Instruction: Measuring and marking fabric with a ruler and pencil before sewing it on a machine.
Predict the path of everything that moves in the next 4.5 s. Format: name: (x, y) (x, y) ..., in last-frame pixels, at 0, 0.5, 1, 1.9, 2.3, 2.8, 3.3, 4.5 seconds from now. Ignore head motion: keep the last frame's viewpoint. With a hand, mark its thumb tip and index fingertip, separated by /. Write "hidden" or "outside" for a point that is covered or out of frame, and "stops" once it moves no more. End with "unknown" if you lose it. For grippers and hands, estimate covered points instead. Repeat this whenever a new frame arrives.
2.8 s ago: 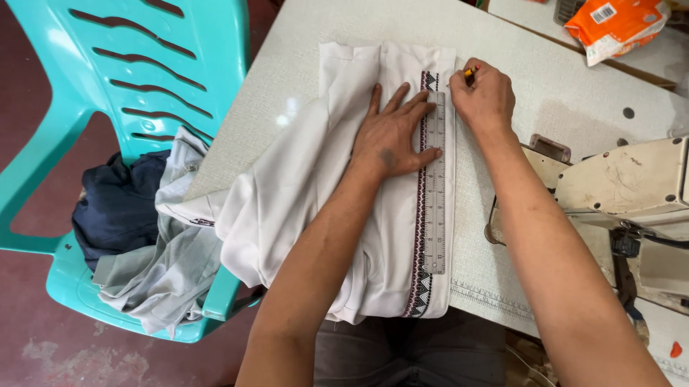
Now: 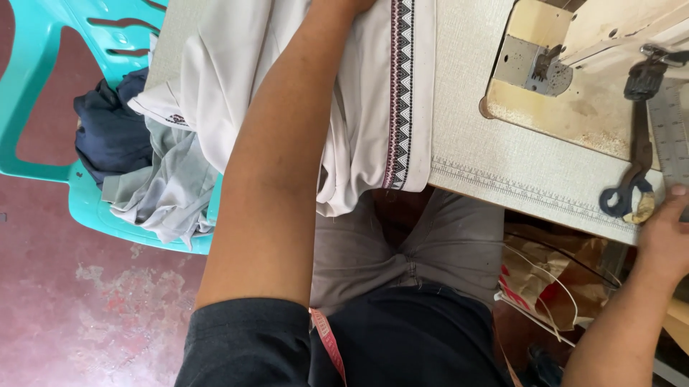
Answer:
light gray garment with patterned trim: hidden hidden (305, 63) (317, 98) (348, 89) (336, 93) (351, 77) (345, 63)
metal ruler: (671, 140) (672, 142) (680, 165) stops
right hand: (683, 186)/(677, 215) outside unknown

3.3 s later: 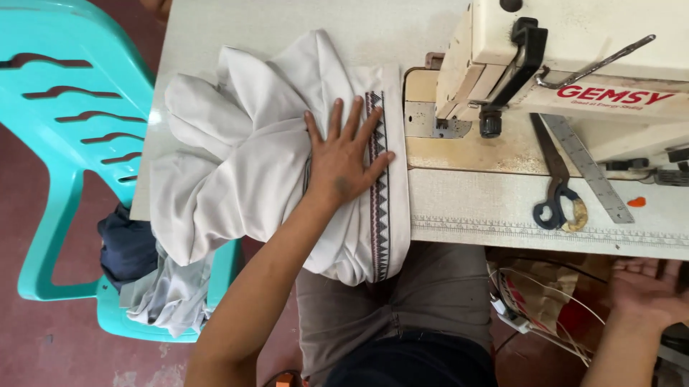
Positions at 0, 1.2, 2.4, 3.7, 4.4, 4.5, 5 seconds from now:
thin white sewing thread: hidden hidden (479, 103) (506, 127) (480, 117) (479, 118) (487, 123)
left hand: (392, 150)/(376, 105) (471, 120)/(472, 108) (452, 109)/(462, 97) (494, 116)/(513, 112) (472, 110)/(467, 116) (474, 111)/(468, 119) (485, 121)/(476, 129)
right hand: outside/(669, 253) (587, 250)/(572, 250) (507, 121)/(523, 101) (514, 121)/(517, 131) (482, 120)/(497, 113) (480, 119)/(495, 113) (487, 122)/(486, 126)

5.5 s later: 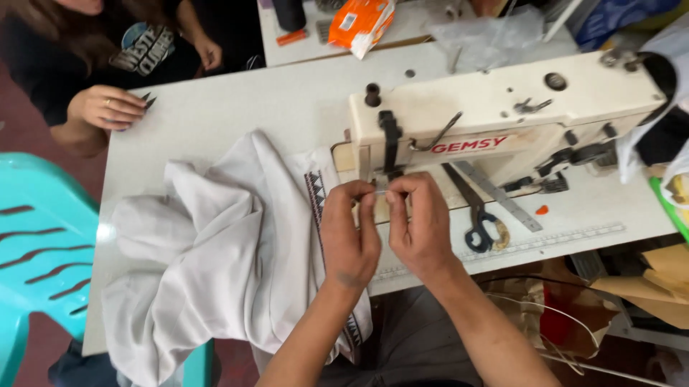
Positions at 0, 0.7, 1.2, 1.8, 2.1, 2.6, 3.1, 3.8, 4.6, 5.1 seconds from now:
large dark tailor's scissors: (475, 206) (475, 206) (473, 202) (479, 203) (482, 222) (369, 347) (357, 336) (463, 235) (448, 214) (436, 226)
thin white sewing thread: (380, 192) (370, 245) (320, 262) (302, 304) (295, 306) (294, 307) (300, 308) (370, 184) (367, 201) (391, 182)
left hand: (371, 194)/(376, 186) (384, 219)/(390, 219) (309, 267)/(309, 266) (295, 307)/(296, 309) (291, 310)/(292, 310) (292, 310)/(291, 313) (297, 310)/(296, 313) (389, 209)/(373, 185) (366, 208)/(365, 195) (391, 187)/(395, 187)
right hand: (396, 188)/(391, 188) (394, 247)/(397, 240) (468, 218)/(470, 210) (492, 236)/(496, 214) (503, 253)/(502, 220) (414, 380)/(392, 337) (402, 361)/(382, 323) (500, 260)/(489, 228) (475, 238)/(479, 210) (482, 253)/(482, 226)

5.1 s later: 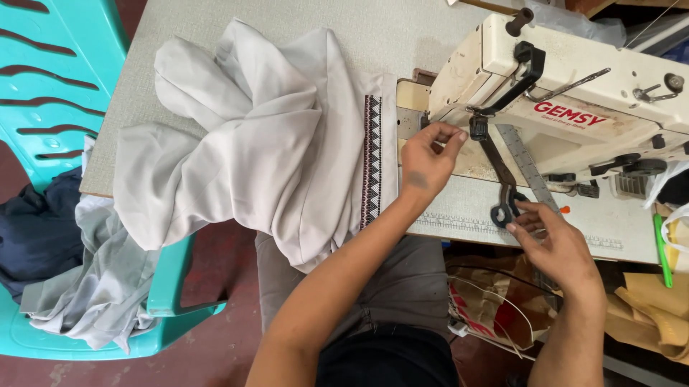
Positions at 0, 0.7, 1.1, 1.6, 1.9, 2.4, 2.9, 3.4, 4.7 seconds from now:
thin white sewing thread: (465, 131) (463, 112) (465, 125) (405, 170) (367, 172) (341, 176) (377, 178) (411, 171) (527, 100)
left hand: (463, 136)/(466, 138) (455, 135)/(458, 115) (460, 134)/(459, 130) (389, 174)/(388, 174) (347, 184)/(347, 181) (304, 204)/(303, 204) (358, 186)/(364, 188) (407, 173)/(412, 181) (428, 182)/(424, 179)
right hand: (512, 228)/(516, 206) (481, 199)/(483, 177) (471, 221)/(470, 200) (419, 168)/(415, 147) (385, 164)/(383, 166) (368, 156)/(367, 160) (391, 174)/(402, 148) (409, 180)/(417, 165) (537, 96)/(538, 98)

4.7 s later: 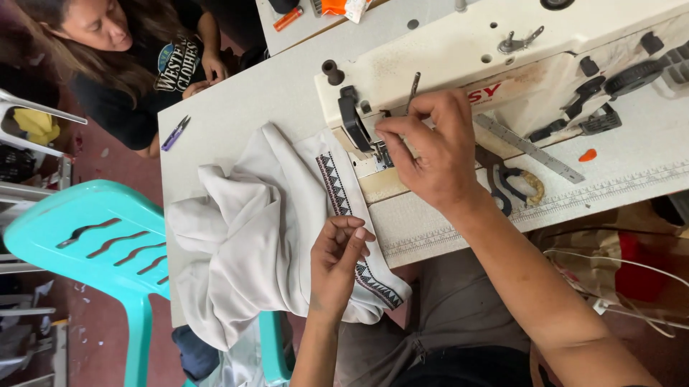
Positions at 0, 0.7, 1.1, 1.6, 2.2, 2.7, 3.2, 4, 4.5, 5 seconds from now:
thin white sewing thread: (376, 133) (371, 129) (364, 128) (364, 123) (368, 128) (366, 130) (367, 127) (373, 134) (364, 151) (357, 156)
left hand: (361, 230)/(362, 224) (350, 202)/(350, 195) (347, 149)/(339, 136) (353, 126)/(354, 130) (332, 141)/(334, 141) (331, 154)/(331, 154) (344, 145)/(342, 140) (338, 127)/(346, 129) (313, 152)/(322, 154) (316, 154)/(323, 154)
right hand: (384, 123)/(383, 126) (380, 122)/(378, 127) (376, 120)/(375, 125) (377, 117)/(374, 122) (382, 118)/(381, 123) (384, 121)/(381, 123) (384, 121)/(382, 124) (386, 136)/(392, 138) (401, 153)/(397, 140) (392, 147)/(389, 148)

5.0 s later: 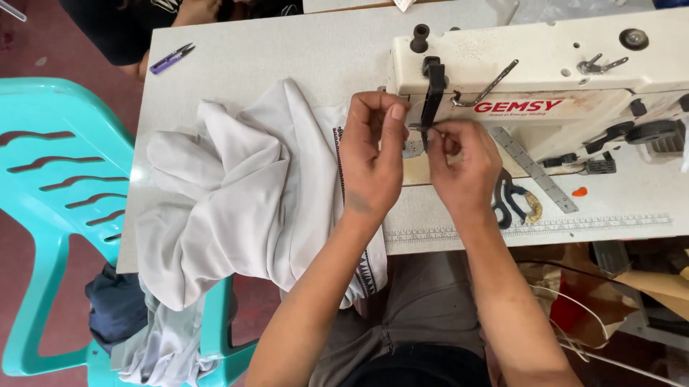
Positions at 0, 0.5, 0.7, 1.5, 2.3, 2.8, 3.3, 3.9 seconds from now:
thin white sewing thread: (416, 126) (421, 144) (420, 143) (383, 166) (418, 142) (419, 135) (414, 134) (419, 136)
left hand: (394, 107)/(398, 110) (416, 100)/(415, 103) (411, 104)/(410, 106) (374, 170)/(374, 175) (411, 135)/(414, 138) (412, 132)/(417, 137) (403, 132)/(407, 139) (406, 128)/(409, 135)
right hand: (438, 130)/(438, 129) (419, 161)/(418, 165) (409, 158)/(410, 167) (400, 168)/(392, 153) (419, 159)/(409, 168) (414, 176)/(410, 183) (408, 193)/(398, 194) (404, 203)/(395, 196)

